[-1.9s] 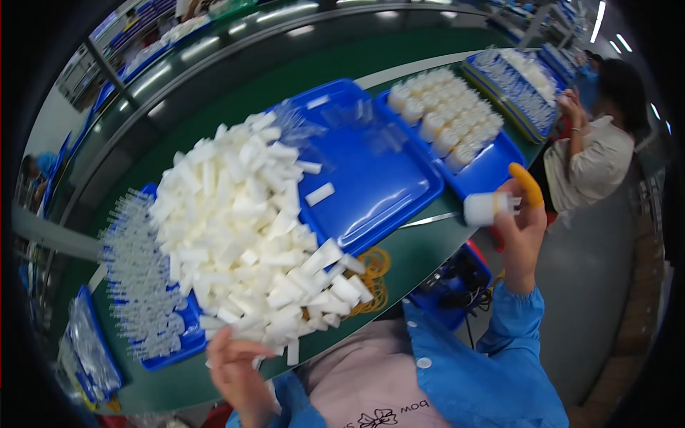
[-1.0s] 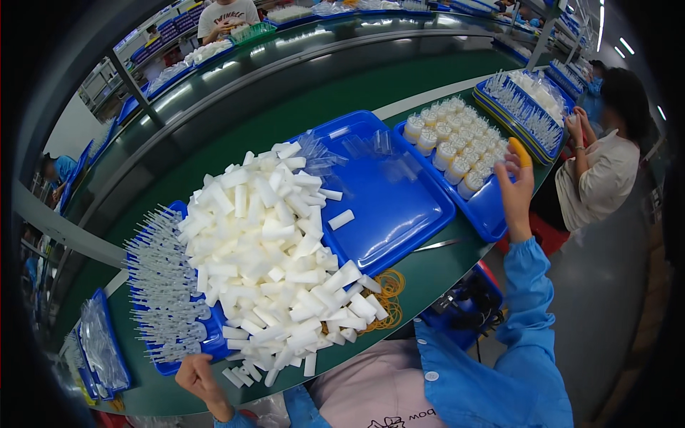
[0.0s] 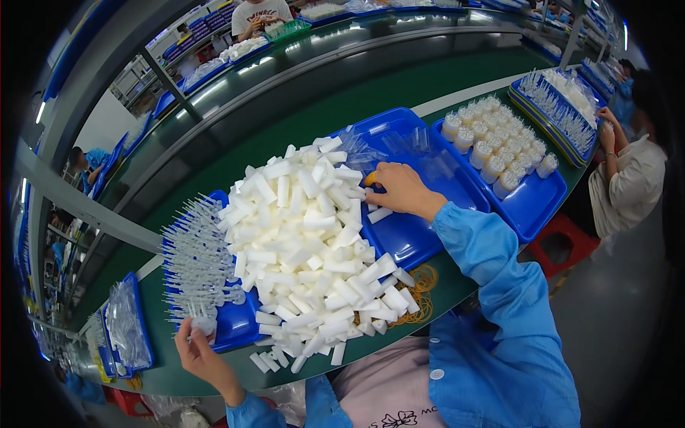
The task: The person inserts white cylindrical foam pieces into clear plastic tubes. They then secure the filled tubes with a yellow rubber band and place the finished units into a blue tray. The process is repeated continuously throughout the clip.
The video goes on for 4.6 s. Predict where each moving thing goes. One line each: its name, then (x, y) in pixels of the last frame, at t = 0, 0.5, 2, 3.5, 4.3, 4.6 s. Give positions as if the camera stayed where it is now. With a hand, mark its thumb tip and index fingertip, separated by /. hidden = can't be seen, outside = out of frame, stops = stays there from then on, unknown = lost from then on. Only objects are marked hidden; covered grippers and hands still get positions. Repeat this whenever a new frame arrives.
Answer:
pronged plastic holder: (202, 321) (203, 326) (376, 347) (381, 338) (388, 343) (382, 342)
white foam piece: (368, 194) (396, 183) (375, 337) (386, 332) hidden hidden
white foam piece: (380, 214) (380, 214) (380, 214) (395, 296) (398, 314) (390, 335)
left hand: (196, 327)/(189, 319) (198, 344)/(191, 330) (372, 364)/(361, 349) (369, 360)/(377, 348) (373, 370)/(386, 362) (377, 355)/(362, 337)
right hand: (369, 198)/(373, 187) (381, 195)/(386, 184) (395, 338)/(385, 314) (411, 291)/(396, 274) (410, 309)/(407, 298) (404, 332)/(402, 318)

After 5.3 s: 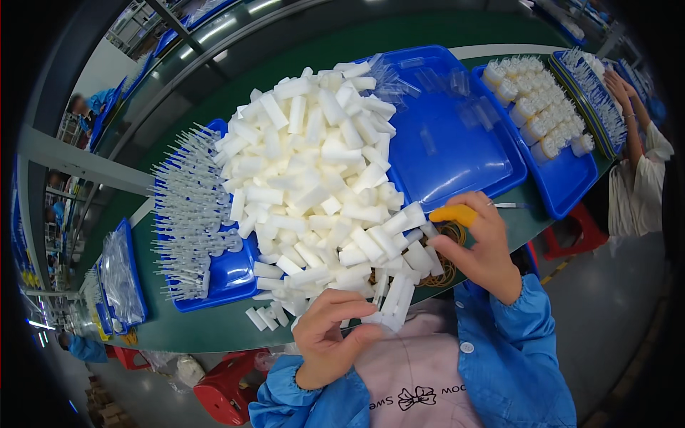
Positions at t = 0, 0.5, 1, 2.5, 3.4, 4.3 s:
pronged plastic holder: (392, 306) (408, 317) (421, 320) (383, 309) (391, 327) (401, 336)
white foam piece: (430, 232) (459, 236) (443, 260) hidden hidden hidden
white foam piece: hidden hidden hidden (413, 257) (409, 264) (410, 337)
left hand: (385, 333)/(367, 307) (391, 348)/(382, 323) (404, 352)/(402, 336) (374, 337)/(363, 322) (371, 354)/(369, 341) (388, 365)/(392, 359)
right hand: (435, 243)/(440, 220) (471, 233)/(465, 211) (452, 248)/(442, 233) (410, 269)/(409, 238) (429, 264)/(413, 246) (419, 325)/(410, 313)

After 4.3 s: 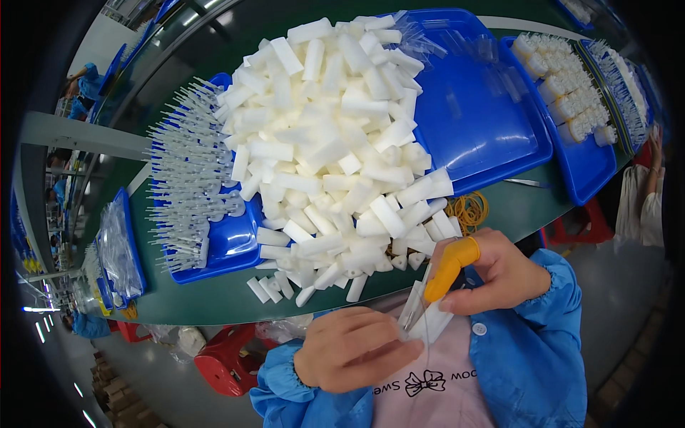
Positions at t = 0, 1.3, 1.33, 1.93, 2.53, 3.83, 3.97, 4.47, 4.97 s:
pronged plastic holder: (422, 318) (356, 287) (356, 287) (392, 306) (401, 299) (384, 290) (389, 287) (401, 291) (395, 288)
white foam piece: hidden (380, 205) (379, 206) (420, 246) (430, 278) hidden hidden hidden hidden
clear plastic tube: hidden hidden hidden hidden hidden (470, 107) (470, 129) (449, 277) (459, 277)
left hand: (404, 349)/(412, 343) (354, 321)/(334, 307) (354, 322)/(334, 308) (369, 340)/(382, 340) (378, 339)/(396, 332) (379, 324)/(363, 269) (382, 322)/(367, 267) (391, 328)/(387, 275) (380, 320)/(379, 267)
right hand: (444, 307)/(434, 292) (406, 236)/(396, 212) (407, 234)/(397, 210) (440, 223)/(425, 216) (439, 266)/(432, 253) (473, 118)/(471, 105) (513, 169)/(501, 144) (451, 293)/(460, 242) (452, 305)/(463, 257)

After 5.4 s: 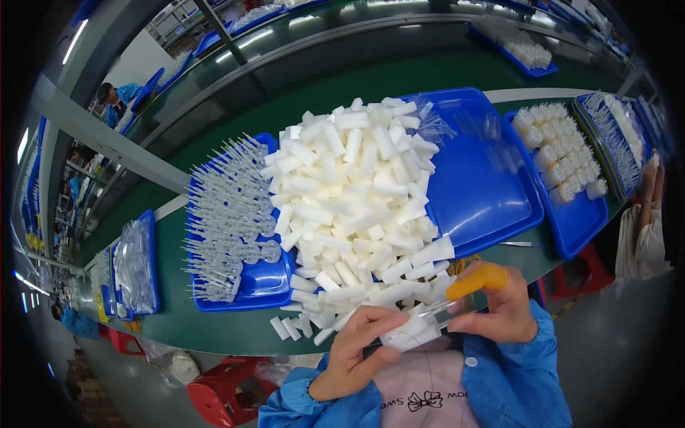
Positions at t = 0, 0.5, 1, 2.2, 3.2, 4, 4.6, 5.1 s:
pronged plastic holder: (411, 328) (401, 313) (404, 308) (384, 314) (351, 315) (329, 298) (332, 309) (322, 318)
left hand: (399, 353)/(403, 317) (392, 339)/(380, 298) (390, 336)/(376, 298) (365, 343)/(356, 303) (334, 336)/(325, 308) (312, 319)/(303, 292) (315, 336)/(304, 302) (306, 343)/(292, 308)
right hand: (445, 331)/(451, 293) (452, 309)/(450, 277) (458, 308)/(467, 285) (484, 177)/(482, 151) (420, 107)/(411, 94) (418, 123)/(407, 114) (414, 147)/(403, 129) (438, 134)/(424, 125)

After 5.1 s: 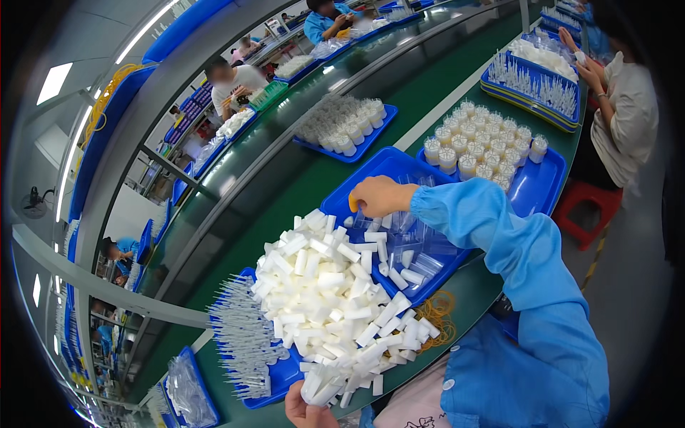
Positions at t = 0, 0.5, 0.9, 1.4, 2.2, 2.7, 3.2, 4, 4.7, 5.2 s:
pronged plastic holder: (323, 384) (323, 387) (332, 395) (351, 381) (387, 372) (391, 368) (375, 364) (348, 370) (350, 369) (384, 366)
clear plastic tube: hidden hidden hidden hidden hidden hidden hidden hidden (409, 245) (404, 311)
left hand: (315, 403)/(300, 383) (316, 407)/(300, 387) (323, 414)/(307, 391) (353, 401)/(326, 375) (393, 397)/(368, 375) (394, 392)/(372, 371) (372, 389)/(358, 362) (339, 394)/(330, 370) (336, 392)/(330, 369) (390, 391)/(361, 380)
right hand: (367, 210)/(355, 208) (359, 223)/(351, 215) (351, 210)/(347, 202) (407, 289)/(403, 272) (407, 344)/(405, 316) (405, 350)/(400, 326) (408, 355)/(408, 335) (422, 273)/(417, 260) (413, 251)/(404, 238) (402, 318)/(401, 277)

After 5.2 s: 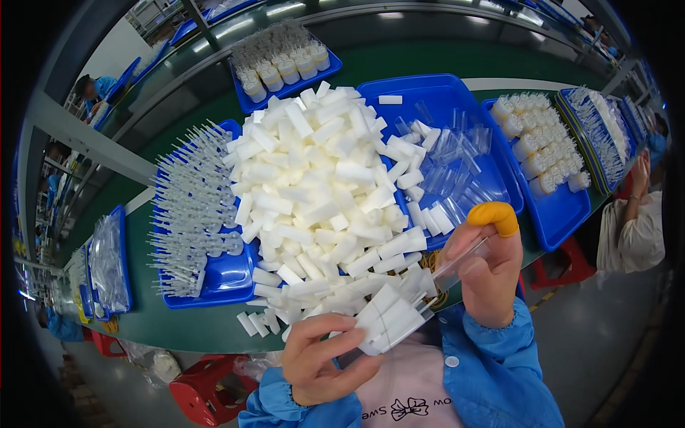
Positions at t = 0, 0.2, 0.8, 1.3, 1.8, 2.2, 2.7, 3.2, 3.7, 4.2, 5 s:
pronged plastic holder: (386, 320) (393, 320) (391, 318) (383, 307) (388, 324) (354, 306) (363, 307) (371, 308) (395, 313) (402, 312) (382, 305)
clear plastic tube: (458, 260) (454, 276) (433, 302) (418, 293) hidden hidden hidden hidden hidden hidden hidden
clear plastic tube: hidden hidden hidden hidden hidden hidden (451, 203) (480, 232) (460, 268) (446, 284) (442, 297)
left hand: (378, 354)/(355, 333) (385, 355)/(362, 336) (380, 351)/(390, 332) (373, 342)/(356, 302) (377, 359)/(356, 317) (342, 339)/(323, 302) unknown
right hand: (456, 268)/(470, 215) (443, 293)/(465, 233) (423, 321)/(446, 275) (438, 299)/(445, 270) (413, 339)/(422, 314) (454, 237)/(459, 213) (457, 213)/(456, 195) (480, 242)/(482, 201) (463, 291)/(470, 234) (448, 304)/(455, 251) (455, 301)/(460, 282)

